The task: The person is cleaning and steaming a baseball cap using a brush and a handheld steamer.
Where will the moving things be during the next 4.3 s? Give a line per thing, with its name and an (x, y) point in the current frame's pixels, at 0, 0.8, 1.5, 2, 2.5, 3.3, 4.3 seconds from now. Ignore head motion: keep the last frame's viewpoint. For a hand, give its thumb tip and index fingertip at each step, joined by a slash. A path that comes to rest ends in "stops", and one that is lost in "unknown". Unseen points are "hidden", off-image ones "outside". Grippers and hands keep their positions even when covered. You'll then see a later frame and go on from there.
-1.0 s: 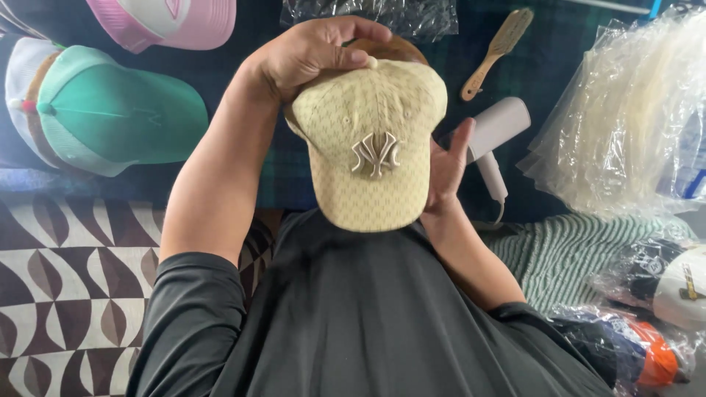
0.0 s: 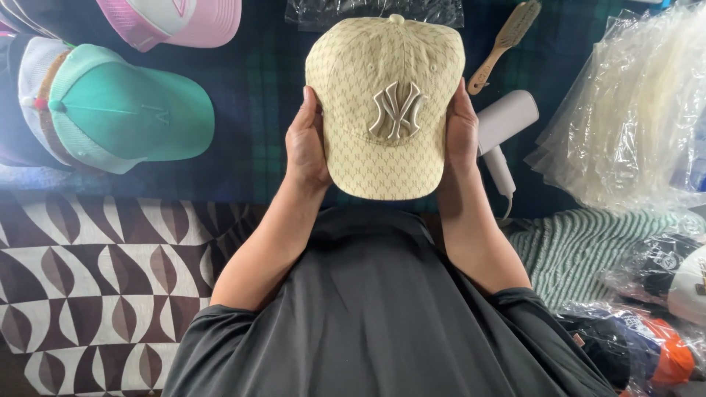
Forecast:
beige patterned NY baseball cap: (385, 107) (389, 103) (419, 89) (365, 60) (361, 63) (379, 104) (397, 85)
left hand: (304, 84)/(330, 83) (300, 91)/(326, 87) (367, 153)/(379, 142) (343, 128)/(321, 110) (344, 135)/(328, 109) (303, 59)/(317, 58) (352, 33)/(309, 63)
right hand: (460, 73)/(430, 65) (461, 93)/(413, 70) (522, 116)/(448, 61) (341, 152)/(356, 100) (451, 110)/(469, 80) (432, 93)/(462, 32) (370, 166)/(357, 138)

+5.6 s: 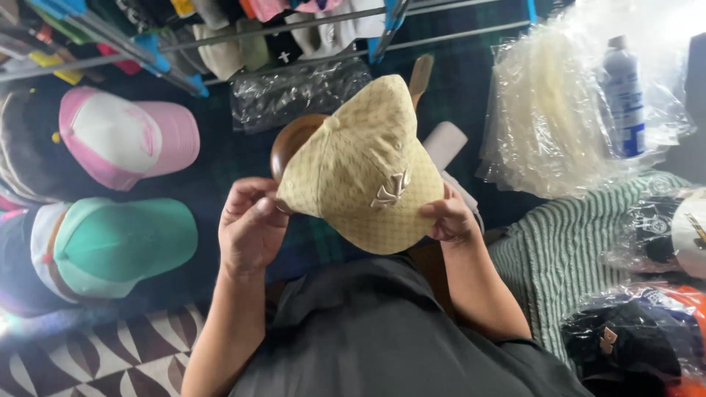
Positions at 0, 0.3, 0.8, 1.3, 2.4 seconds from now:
beige patterned NY baseball cap: (364, 165) (450, 89) outside outside (467, 61)
left hand: (265, 209)/(263, 183) (385, 123)/(385, 109) outside outside (429, 110)/(428, 105)
right hand: (411, 199)/(398, 160) (495, 131)/(499, 98) outside outside (523, 74)/(534, 48)

